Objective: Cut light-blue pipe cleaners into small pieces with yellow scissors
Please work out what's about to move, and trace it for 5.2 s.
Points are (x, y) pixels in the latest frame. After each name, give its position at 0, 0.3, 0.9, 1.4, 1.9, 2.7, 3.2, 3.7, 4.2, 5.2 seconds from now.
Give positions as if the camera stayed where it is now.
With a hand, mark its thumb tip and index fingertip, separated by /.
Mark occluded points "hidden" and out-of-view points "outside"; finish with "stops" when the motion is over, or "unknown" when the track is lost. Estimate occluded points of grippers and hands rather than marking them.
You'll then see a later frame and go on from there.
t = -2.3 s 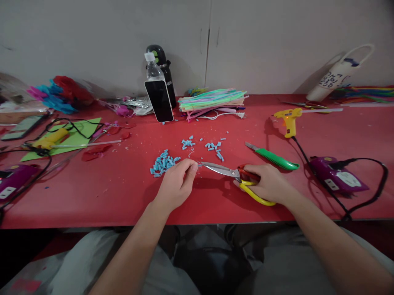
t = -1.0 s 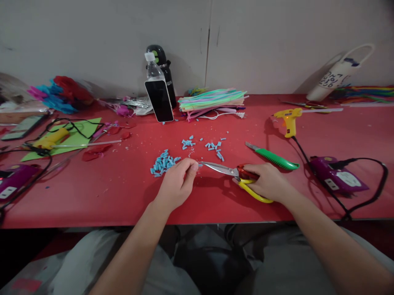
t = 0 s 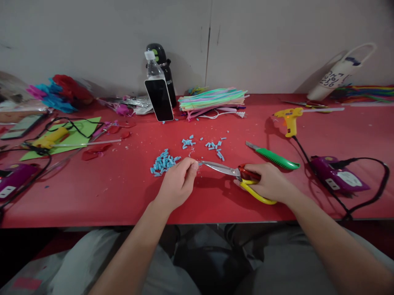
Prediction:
yellow and red handled scissors: (238, 173) (238, 173) (238, 171) (237, 173) (238, 172) (239, 172) (239, 172) (239, 172) (239, 173) (244, 160)
small light-blue pipe cleaner piece: (200, 164) (200, 163) (200, 164) (200, 163) (201, 164) (201, 163) (201, 163) (202, 164) (201, 164) (187, 142)
left hand: (196, 166)/(195, 174) (196, 166)/(195, 174) (196, 166)/(195, 174) (196, 166)/(195, 174) (197, 167)/(197, 172) (197, 167)/(197, 170) (197, 168)/(198, 170) (197, 168)/(197, 171) (197, 167)/(197, 171) (184, 143)/(180, 151)
right hand: (238, 182)/(252, 182) (240, 182)/(254, 182) (240, 181)/(252, 182) (239, 182)/(252, 182) (239, 181)/(251, 182) (240, 183)/(253, 181) (241, 183)/(253, 182) (242, 181)/(253, 181) (241, 183)/(254, 181) (240, 174)/(259, 171)

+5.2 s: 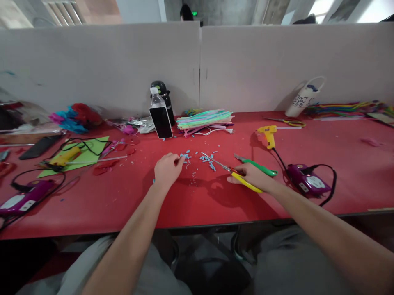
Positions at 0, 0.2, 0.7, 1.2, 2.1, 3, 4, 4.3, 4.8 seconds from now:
yellow and red handled scissors: (230, 170) (229, 168) (228, 166) (230, 169) (220, 184) (220, 184) (218, 177) (217, 178) (225, 172)
left hand: (182, 158)/(179, 164) (192, 161)/(193, 160) (204, 160)/(203, 161) (188, 170)/(188, 169) (193, 172)/(194, 178) (192, 175)/(194, 179) (193, 165)/(193, 169) (192, 167)/(193, 171) (192, 176)/(193, 179)
right hand: (228, 182)/(243, 178) (227, 177)/(239, 178) (227, 176)/(237, 177) (226, 181)/(239, 180) (218, 195)/(232, 194) (220, 191)/(233, 193) (220, 181)/(227, 184) (218, 184)/(229, 189) (222, 183)/(237, 182)

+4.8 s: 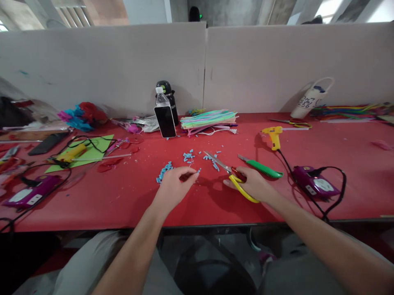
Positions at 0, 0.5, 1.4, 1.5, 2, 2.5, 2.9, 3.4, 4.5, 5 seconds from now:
yellow and red handled scissors: (230, 172) (230, 184) stops
small light-blue pipe cleaner piece: (199, 170) (190, 176) (197, 177) stops
left hand: (197, 175)/(198, 177) (188, 178)/(188, 185) (195, 178)/(194, 186) (195, 178)/(194, 186) (195, 176)/(194, 185) (196, 177)/(195, 184) stops
right hand: (227, 183)/(242, 182) (230, 193)/(243, 191) stops

